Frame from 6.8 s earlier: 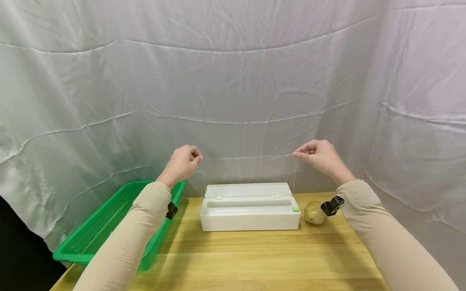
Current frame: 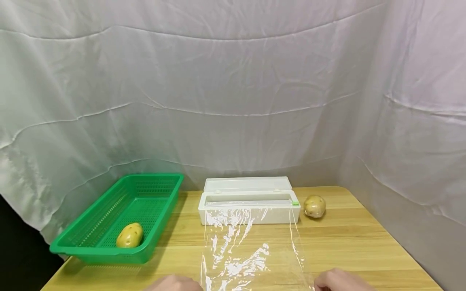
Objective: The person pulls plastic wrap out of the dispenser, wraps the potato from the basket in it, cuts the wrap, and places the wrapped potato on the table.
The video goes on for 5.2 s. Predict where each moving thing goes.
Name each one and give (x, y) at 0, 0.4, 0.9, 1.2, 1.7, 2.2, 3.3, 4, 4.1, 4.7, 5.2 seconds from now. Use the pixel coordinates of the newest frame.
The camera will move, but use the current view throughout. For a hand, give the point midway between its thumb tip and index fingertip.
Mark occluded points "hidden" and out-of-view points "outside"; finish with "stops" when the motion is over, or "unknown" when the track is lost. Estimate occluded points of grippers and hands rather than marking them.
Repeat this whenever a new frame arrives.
yellow oval potato: (130, 236) (130, 236) (130, 236) (130, 236) (130, 236) (130, 236) (133, 234) (136, 233) (136, 233) (135, 228) (140, 217)
left hand: outside outside (167, 241) (152, 226) (141, 218) (142, 218) (139, 229) (142, 231) (142, 231) (141, 223) (147, 213)
right hand: outside outside (316, 278) (315, 269) (319, 257) (322, 251) stops

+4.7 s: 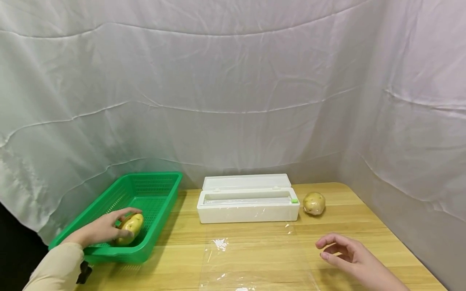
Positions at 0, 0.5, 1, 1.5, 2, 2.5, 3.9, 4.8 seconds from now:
yellow oval potato: (130, 229) (135, 218) (148, 209) (172, 208) (195, 215) (222, 226) (254, 258) (255, 259)
left hand: (139, 222) (145, 212) (157, 204) (181, 205) (203, 214) (231, 228) (261, 262) (260, 261)

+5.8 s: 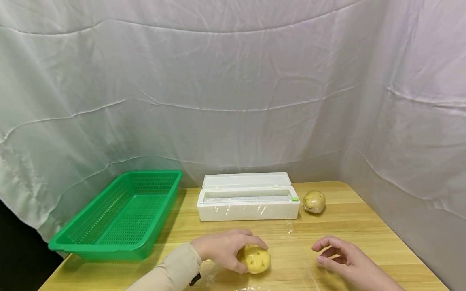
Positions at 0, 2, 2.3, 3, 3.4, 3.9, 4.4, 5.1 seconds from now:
clear plastic wrap sheet: (265, 241) (253, 244) (252, 245) stops
left hand: (257, 261) outside outside (204, 287) (203, 269) (204, 263) (204, 262) (215, 267)
right hand: (318, 253) outside unknown

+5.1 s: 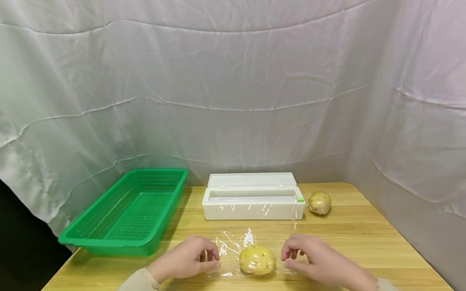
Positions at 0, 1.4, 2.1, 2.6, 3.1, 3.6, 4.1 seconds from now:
left hand: (220, 265) (221, 254) (243, 264) (250, 265) (250, 262) stops
right hand: (285, 263) (265, 263) (266, 264) (266, 263) (266, 256) stops

